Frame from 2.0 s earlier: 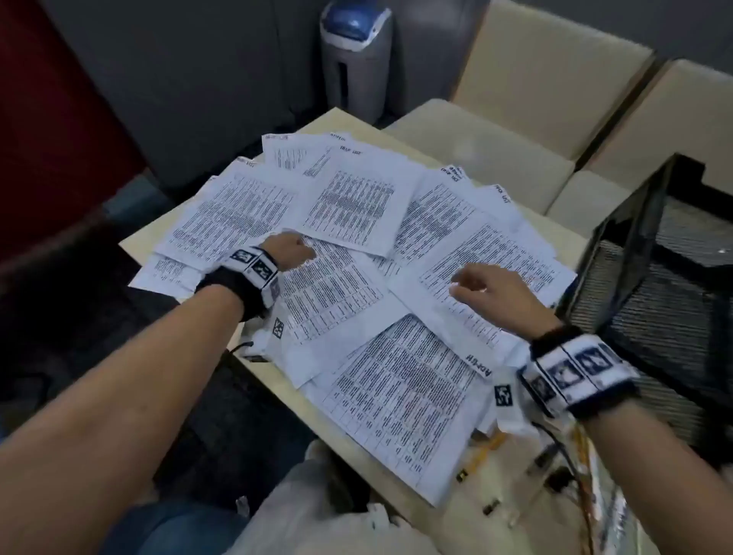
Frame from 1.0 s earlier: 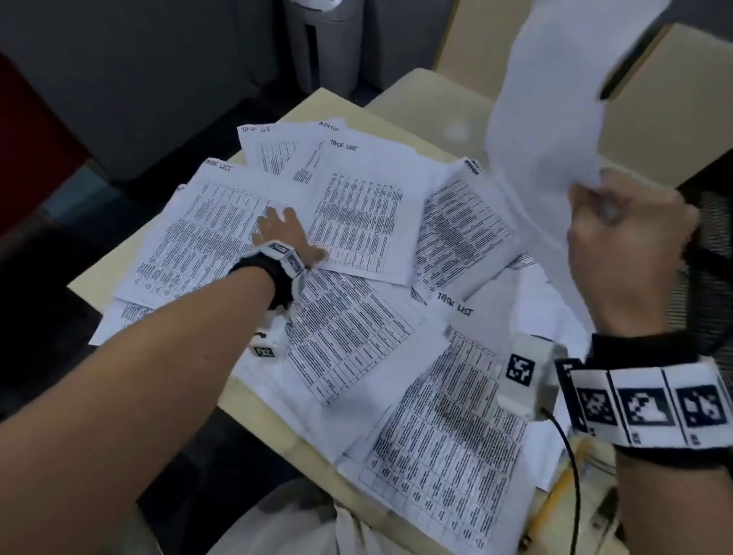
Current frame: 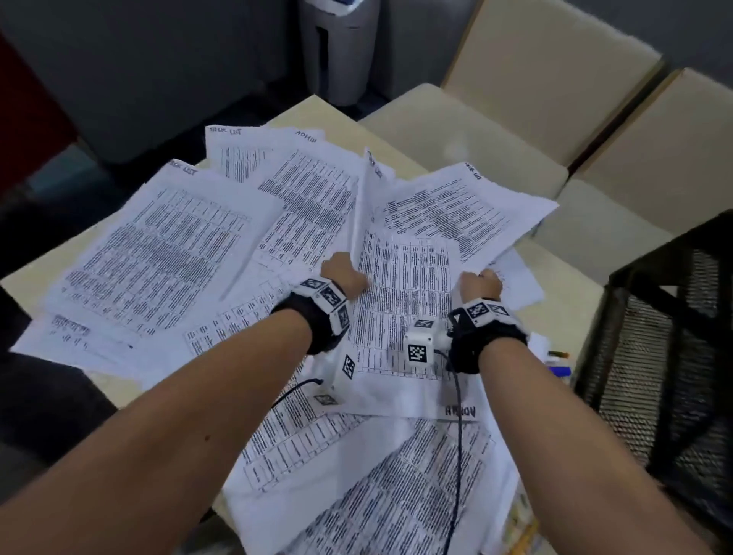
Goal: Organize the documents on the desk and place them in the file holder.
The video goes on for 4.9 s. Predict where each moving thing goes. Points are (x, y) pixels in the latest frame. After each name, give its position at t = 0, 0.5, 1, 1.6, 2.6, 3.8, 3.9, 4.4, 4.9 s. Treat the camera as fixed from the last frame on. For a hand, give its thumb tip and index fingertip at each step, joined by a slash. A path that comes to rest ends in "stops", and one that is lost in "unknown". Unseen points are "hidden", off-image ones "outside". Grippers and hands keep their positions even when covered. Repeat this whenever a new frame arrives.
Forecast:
stack of printed sheets: (403, 303) (344, 302) (376, 305) (527, 159) outside outside stops
stack of printed sheets: hidden hidden hidden hidden hidden (306, 409) (283, 404) (345, 299) (309, 271)
left hand: (368, 281)/(348, 270) (307, 286)/(290, 282) (318, 259)/(325, 282) (400, 164)/(370, 173) outside (251, 282)/(237, 256) (209, 300)/(184, 264) (212, 276)/(221, 270) (248, 229)/(195, 222)
right hand: (470, 278)/(473, 275) (663, 182)/(673, 173) (434, 325)/(441, 317) (610, 218)/(698, 177) outside (370, 368)/(384, 339) (332, 391)/(368, 344) (408, 280)/(410, 283) (389, 253)/(417, 275)

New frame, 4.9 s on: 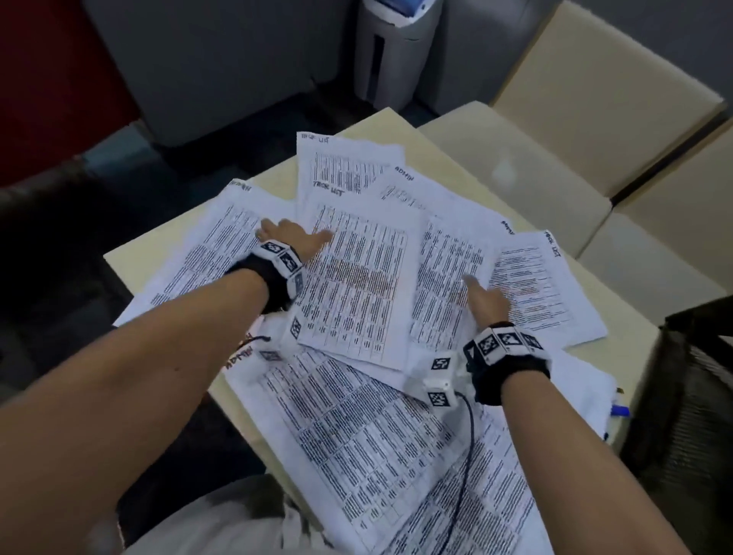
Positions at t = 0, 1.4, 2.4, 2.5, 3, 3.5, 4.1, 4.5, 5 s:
stack of printed sheets: (384, 280) (421, 298) (626, 307) outside outside outside outside stops
stack of printed sheets: hidden hidden hidden hidden hidden hidden (364, 426) (466, 413) (564, 387)
left hand: (331, 234)/(279, 221) (405, 234)/(391, 263) (579, 258)/(570, 264) outside/(731, 236) outside outside (367, 395)/(263, 322) (385, 330)/(370, 334) (472, 383)/(466, 384)
right hand: (460, 272)/(479, 295) (474, 293)/(487, 264) (689, 365)/(731, 357) outside outside outside (444, 428)/(457, 394) (543, 459)/(541, 448) (582, 489)/(596, 458)

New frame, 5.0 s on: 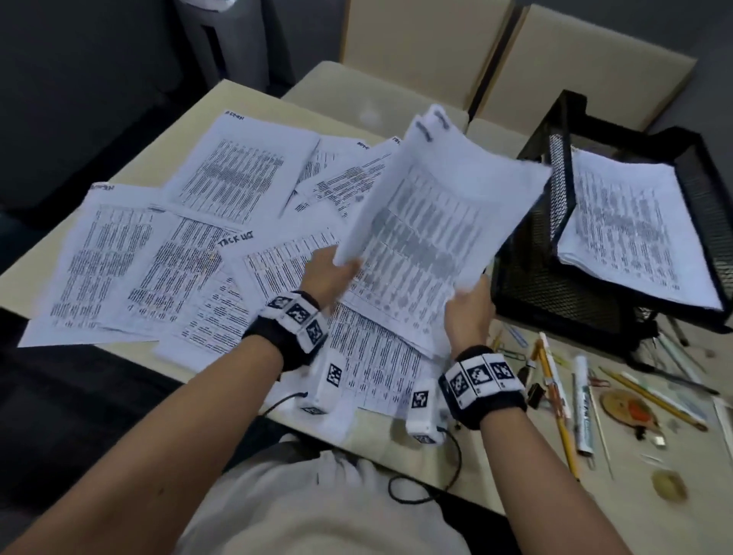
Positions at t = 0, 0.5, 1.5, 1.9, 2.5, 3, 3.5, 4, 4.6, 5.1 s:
stack of printed sheets: (426, 235) (350, 281) (376, 212) (426, 174) (658, 190) (626, 222) stops
stack of printed sheets: hidden hidden hidden hidden hidden (294, 314) (294, 314) (300, 277) (360, 263) (392, 247)
left hand: (358, 259)/(355, 263) (268, 273)/(227, 284) (361, 150)/(332, 136) (387, 154)/(382, 162) (606, 217)/(621, 184) (583, 210)/(602, 160) (270, 217)/(235, 199) (247, 194)/(229, 205) (375, 320)/(355, 300) (305, 287)/(286, 287)
right hand: (464, 300)/(470, 277) (414, 290)/(411, 279) (460, 201)/(483, 164) (493, 196)/(501, 174) (732, 248)/(722, 231) (685, 241)/(698, 201) (363, 265)/(386, 244) (351, 250)/(344, 248) (428, 274)/(477, 262) (474, 202)/(472, 200)

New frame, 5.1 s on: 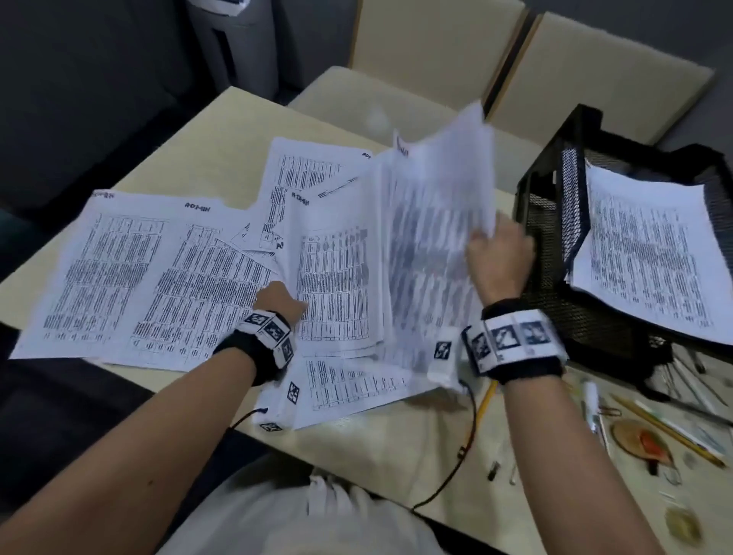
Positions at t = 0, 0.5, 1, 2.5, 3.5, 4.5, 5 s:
stack of printed sheets: (395, 269) (382, 265) (377, 240) (586, 347) (560, 296) stops
stack of printed sheets: (378, 203) (378, 203) (378, 203) (378, 203) (378, 203) (347, 220) (327, 207)
left hand: (306, 303)/(286, 302) (284, 271)/(280, 294) (319, 219)/(317, 207) (546, 329)/(537, 318) (301, 224)/(293, 209) (298, 242)/(269, 245) (287, 246)/(282, 249)
right hand: (482, 223)/(480, 220) (452, 240)/(448, 243) (444, 225)/(448, 214) (663, 364)/(659, 355) (411, 256)/(405, 257) (335, 262)/(357, 239) (343, 229)/(390, 232)

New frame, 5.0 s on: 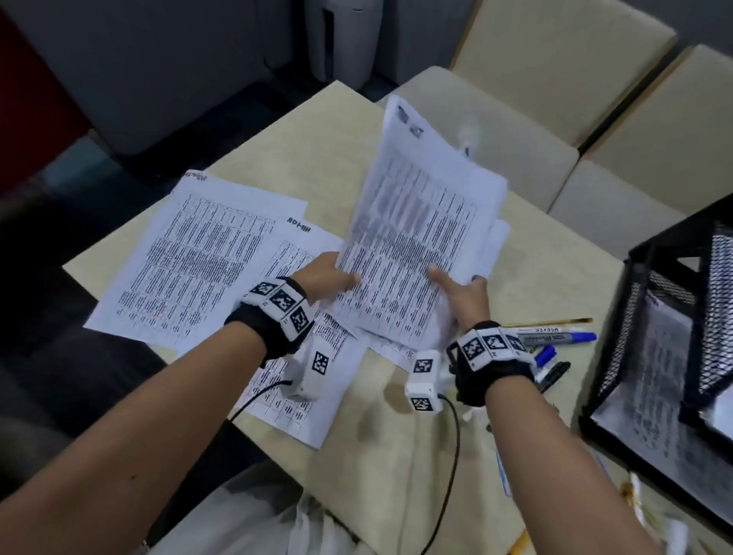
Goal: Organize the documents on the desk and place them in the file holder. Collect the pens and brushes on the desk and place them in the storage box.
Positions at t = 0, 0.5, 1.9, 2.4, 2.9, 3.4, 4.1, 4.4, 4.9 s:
stack of printed sheets: (412, 235) (387, 267) (366, 315) (412, 234) (444, 257) (432, 260) (699, 486) (676, 450) (671, 443)
left hand: (366, 276)/(357, 273) (285, 278)/(230, 246) (310, 274)/(297, 281) (356, 228)/(347, 244) (401, 223)/(400, 184) (398, 291)/(387, 268) (668, 434)/(645, 425) (637, 411)/(619, 401) (654, 444)/(615, 394)
right hand: (427, 267)/(473, 277) (408, 306)/(480, 292) (438, 312)/(438, 330) (470, 276)/(485, 242) (503, 272)/(543, 255) (441, 319)/(467, 325) outside outside (682, 552)/outside

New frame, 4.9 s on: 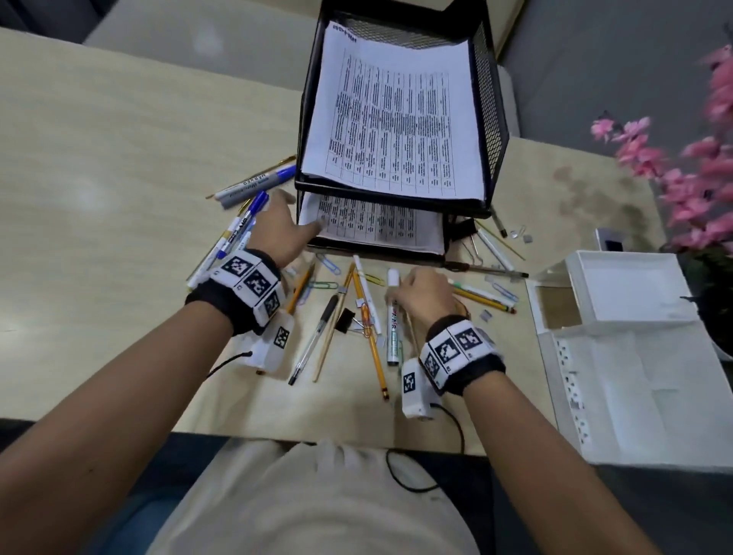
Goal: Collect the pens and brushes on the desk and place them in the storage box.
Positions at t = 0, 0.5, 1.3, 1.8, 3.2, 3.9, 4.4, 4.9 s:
white marker: (393, 318) (360, 280) (317, 291) (310, 287) (688, 310) (622, 329) stops
yellow pencil: (372, 338) (372, 338) (372, 338) (371, 318) (686, 350) (652, 334) stops
thin white pen: (366, 294) (367, 300) (368, 311) hidden hidden hidden hidden hidden
white storage box: (636, 357) (636, 357) (636, 357) (636, 357) (619, 371) (609, 351) stops
black ballpoint pen: (487, 270) (487, 270) (487, 270) (487, 270) (487, 270) (487, 270) (504, 271) (471, 267)
left hand: (322, 219)/(293, 199) (346, 257)/(349, 278) (345, 273)/(349, 280) (328, 264)/(325, 275) (716, 347)/(697, 339) (611, 316)/(617, 314) (510, 265)/(500, 266) (433, 263)/(431, 269)
right hand: (390, 289)/(400, 291) (368, 295)/(370, 291) (372, 327)/(363, 333) (381, 359)/(386, 353) (661, 384)/(654, 376) (636, 372)/(629, 367) (560, 285)/(546, 281) (492, 294)/(483, 286)

